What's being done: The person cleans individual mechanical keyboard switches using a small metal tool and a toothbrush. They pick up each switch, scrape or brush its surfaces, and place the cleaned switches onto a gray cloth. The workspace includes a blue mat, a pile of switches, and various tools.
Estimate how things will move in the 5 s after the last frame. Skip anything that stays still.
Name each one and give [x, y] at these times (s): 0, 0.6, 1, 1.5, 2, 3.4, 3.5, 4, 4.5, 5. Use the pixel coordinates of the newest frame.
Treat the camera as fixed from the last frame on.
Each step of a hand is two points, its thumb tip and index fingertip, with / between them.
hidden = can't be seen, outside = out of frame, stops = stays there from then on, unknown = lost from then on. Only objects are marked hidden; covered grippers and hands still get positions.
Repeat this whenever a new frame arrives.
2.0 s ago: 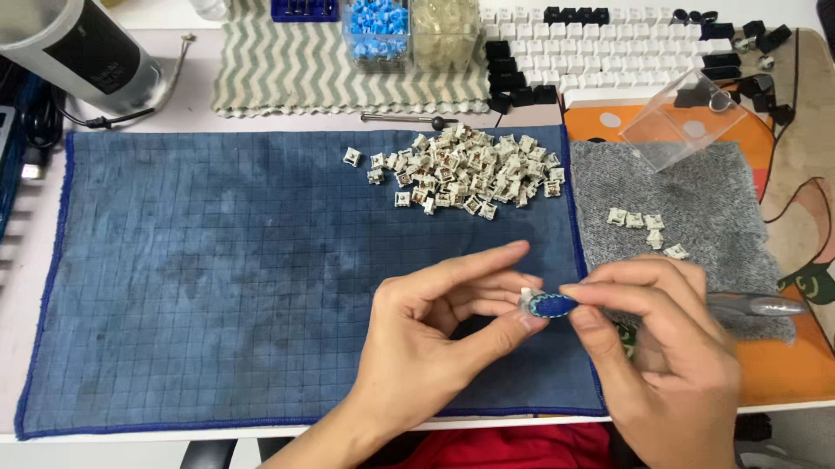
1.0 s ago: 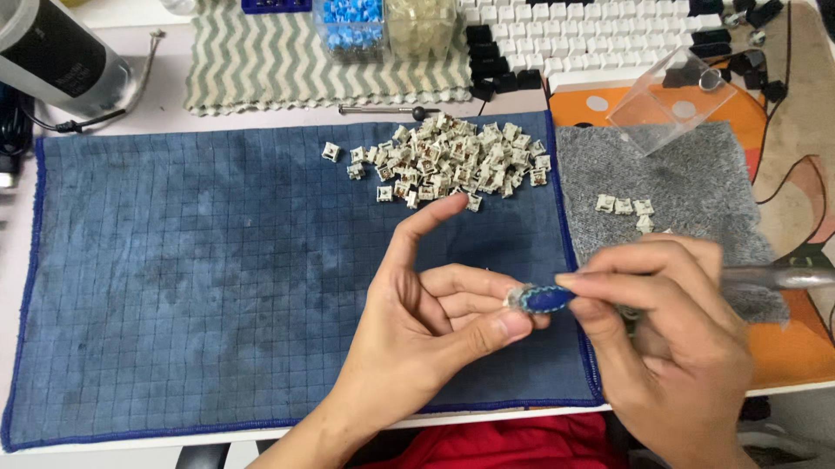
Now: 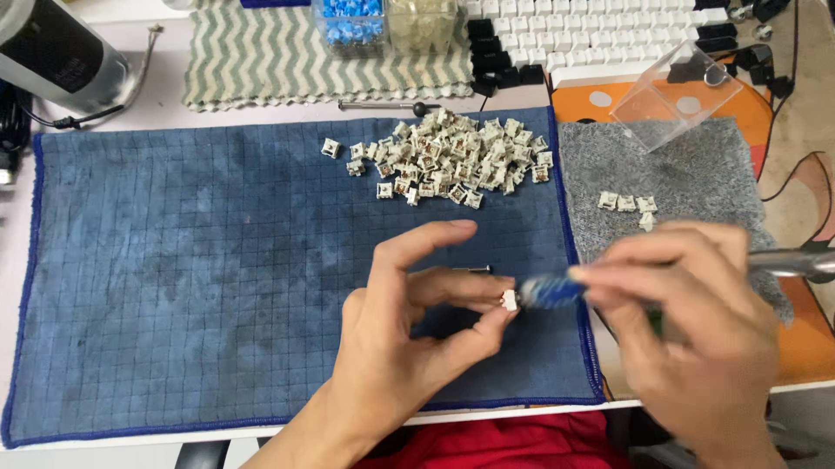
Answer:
blue and silver toothbrush: [678, 274] [665, 284] [657, 294] [706, 250] [782, 246] [638, 282] [662, 276] [647, 287] [659, 284] [657, 282]
white keyboard switch housing: [509, 301] [496, 277] [518, 291] [615, 254] hidden hidden hidden [642, 241] stops
white keyboard switch housing: [472, 198] [472, 198] [472, 198] [472, 198] [472, 198] [498, 310] [499, 309] [498, 315] [502, 325] [500, 324]
left hand: [510, 317]/[465, 236] [496, 304]/[490, 256] [499, 309]/[510, 282] [502, 292]/[492, 242] [469, 217]/[469, 186] [505, 321]/[456, 255] [507, 320]/[448, 256] [519, 333]/[443, 234] [516, 340]/[453, 260] [505, 347]/[455, 252]
right hand: [590, 277]/[579, 266] [595, 284]/[583, 276] [553, 327]/[564, 283] [635, 274]/[619, 240] [674, 253]/[692, 185] [547, 299]/[540, 296] [570, 287]/[564, 284] [555, 297]/[550, 294] [569, 306]/[559, 302] [570, 310]/[551, 305]

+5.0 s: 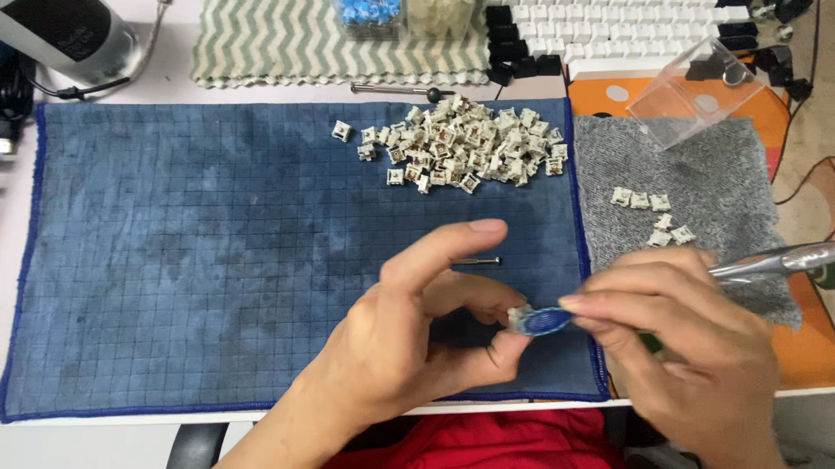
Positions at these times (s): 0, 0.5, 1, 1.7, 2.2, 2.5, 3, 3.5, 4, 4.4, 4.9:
blue and silver toothbrush: [678, 283] [719, 271] [700, 292] [680, 304] [674, 300] [691, 296] [678, 299] [689, 301] [700, 296] [679, 314] [699, 313]
white keyboard switch housing: [518, 318] [536, 309] [525, 300] [511, 306] [512, 306] [519, 308] [515, 311] [523, 308] [519, 308] [538, 312] [579, 292]
left hand: [521, 341]/[478, 241] [528, 337]/[476, 216] [529, 320]/[485, 199] [517, 318]/[464, 170] [509, 322]/[452, 169] [526, 327]/[452, 166] [526, 330]/[459, 170] [534, 326]/[473, 173] [525, 323]/[462, 171] [538, 335]/[483, 172] [558, 355]/[545, 234]
right hand: [586, 308]/[567, 302] [629, 277]/[623, 272] [597, 293]/[578, 296] [577, 297]/[562, 298] [592, 299]/[559, 292] [609, 289]/[577, 287] [596, 297]/[565, 300] [623, 292]/[574, 294] [624, 288]/[591, 283] [560, 341]/[558, 309] [600, 316]/[603, 314]

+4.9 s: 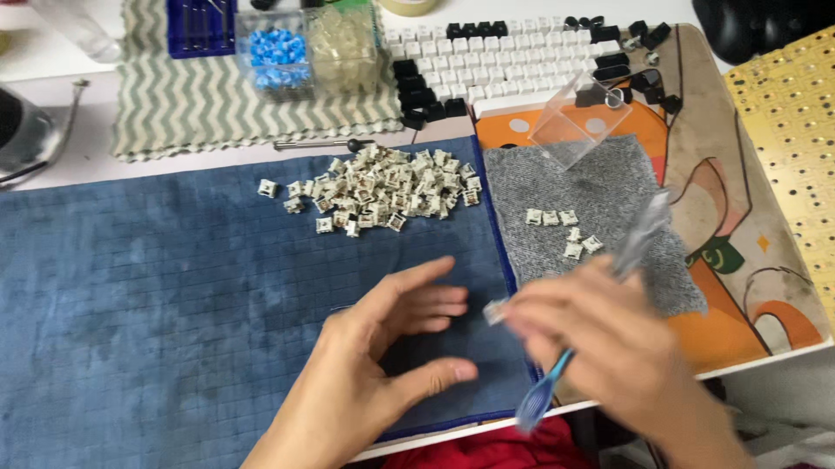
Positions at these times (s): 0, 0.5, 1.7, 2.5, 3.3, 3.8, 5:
blue and silver toothbrush: [594, 315] [687, 252] [639, 296] [607, 312] [610, 315] [632, 315] [573, 308]
white keyboard switch housing: [496, 311] [583, 221] stops
white keyboard switch housing: hidden hidden [463, 328] [444, 327] [442, 330] [449, 323] [441, 319]
left hand: [475, 376]/[453, 264] [395, 261]/[384, 235] [457, 349]/[479, 308] [451, 343]/[448, 319] [450, 345]/[442, 322] [454, 340]/[443, 320] [454, 334]/[452, 305]
right hand: [515, 331]/[516, 329] [613, 241]/[606, 222] [525, 319]/[525, 298] [503, 316]/[505, 308] [513, 307]/[502, 307] [545, 302]/[536, 297] [485, 318]/[488, 310]

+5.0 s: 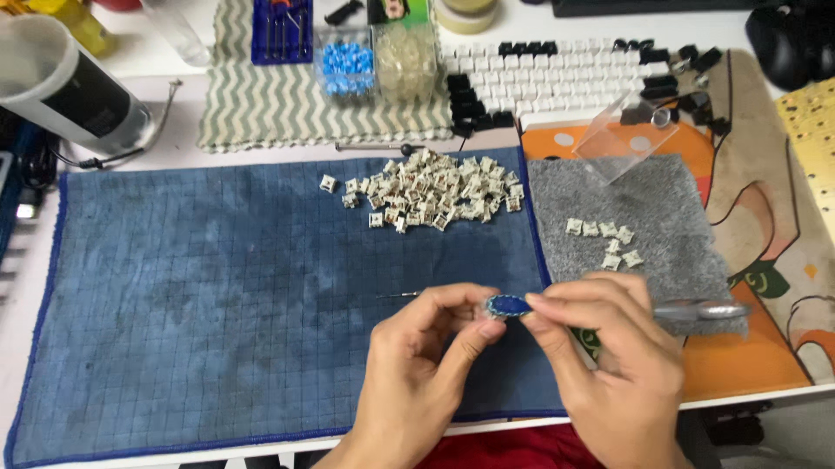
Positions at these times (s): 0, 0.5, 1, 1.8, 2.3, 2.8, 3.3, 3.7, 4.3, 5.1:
blue and silver toothbrush: [616, 309] [633, 312] [642, 325] [636, 296] [607, 296] [624, 290] [614, 318] [755, 258] [743, 279] [696, 291]
white keyboard switch housing: [485, 311] [480, 305] [477, 304] [475, 303] [474, 301] [474, 302] [530, 341] [647, 248] hidden hidden
left hand: [498, 326]/[497, 300] [488, 318]/[486, 297] [474, 323]/[488, 294] [475, 321]/[478, 299] [479, 317]/[480, 294] [475, 316]/[477, 291] [510, 346]/[528, 334] [483, 321]/[486, 288] [442, 304]/[416, 276] [457, 283]/[446, 270]
right hand: [528, 313]/[532, 305] [533, 313]/[528, 305] [541, 328]/[533, 318] [551, 306]/[544, 294] [528, 304]/[525, 293] [531, 302]/[537, 281] [562, 335]/[519, 327] [664, 260]/[657, 238] [654, 283]/[658, 228] [585, 318]/[582, 248]

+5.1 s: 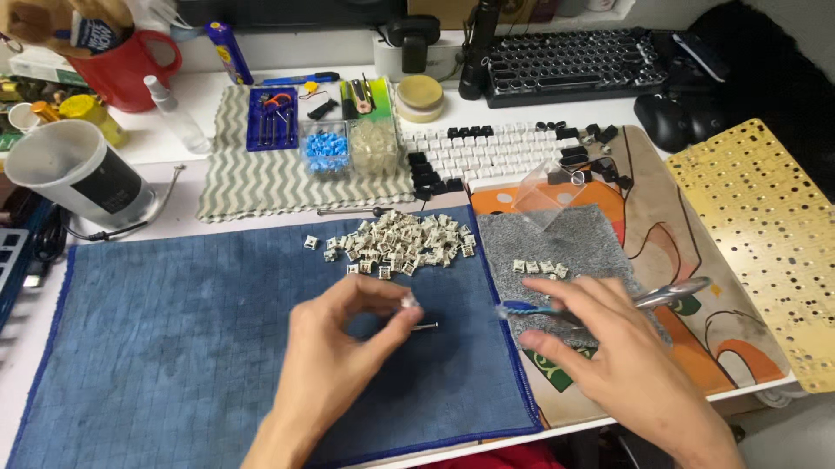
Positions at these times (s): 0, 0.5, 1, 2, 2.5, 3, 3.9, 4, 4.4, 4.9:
blue and silver toothbrush: [607, 306] [529, 306] [533, 308] [533, 309] [556, 296] [557, 304] [542, 310] [540, 314] [541, 319] [544, 322]
white keyboard switch housing: [408, 302] [430, 330] [437, 333] [435, 348] [446, 339] [442, 337] [429, 349] stops
left hand: [418, 314]/[408, 304] [434, 339]/[450, 311] [422, 336]/[446, 319] [429, 345]/[452, 334] [436, 352]/[449, 329] [448, 356]/[433, 304] [446, 364]/[391, 269] [445, 363]/[384, 268] [444, 365]/[383, 275] [446, 369]/[384, 278]
right hand: [526, 337]/[521, 281] [472, 327]/[461, 319] [479, 322]/[469, 321] [468, 336]/[461, 329] [491, 311]/[483, 305] [483, 331]/[477, 320] [467, 337]/[459, 325] [463, 343]/[455, 332] [463, 343]/[456, 334] [464, 346]/[463, 330]

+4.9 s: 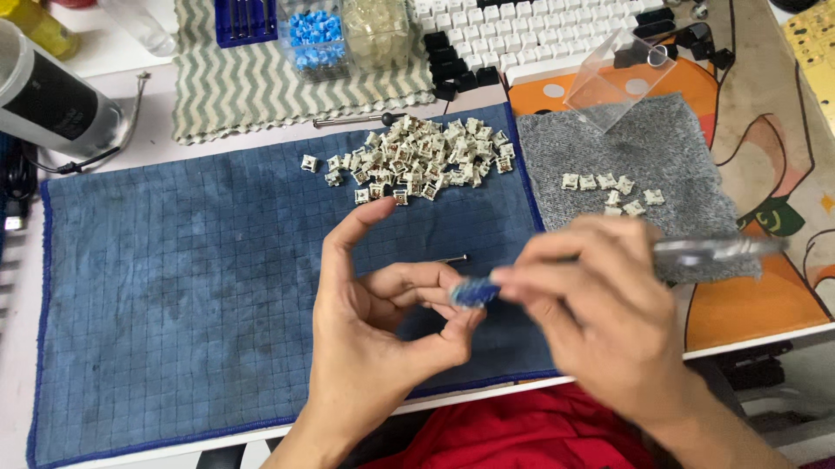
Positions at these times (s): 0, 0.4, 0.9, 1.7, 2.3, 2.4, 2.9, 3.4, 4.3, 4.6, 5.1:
blue and silver toothbrush: [618, 266] [613, 255] [685, 214] [607, 253] [635, 249] [630, 257] [581, 277] [616, 249] [570, 257] [768, 181] [754, 176]
white keyboard switch housing: [463, 298] [469, 296] [487, 313] [477, 309] [481, 305] [478, 307] [480, 313] [475, 305] [501, 264] [563, 235] [646, 196]
left hand: [481, 323]/[398, 210] [473, 323]/[396, 216] [495, 338]/[415, 220] [477, 318]/[397, 200] [485, 316]/[384, 178] [482, 318]/[384, 178] [478, 326]/[412, 202] [472, 319]/[385, 183] [472, 306]/[418, 185] [401, 279]/[389, 225] [411, 296]/[380, 243]
right hand: [504, 294]/[503, 275] [507, 273]/[502, 262] [590, 209]/[588, 202] [522, 287]/[520, 279] [537, 260]/[536, 255] [530, 285]/[527, 282] [500, 309]/[485, 302] [532, 309]/[519, 280] [524, 277]/[507, 267] [684, 198]/[670, 179] [668, 186]/[653, 165]

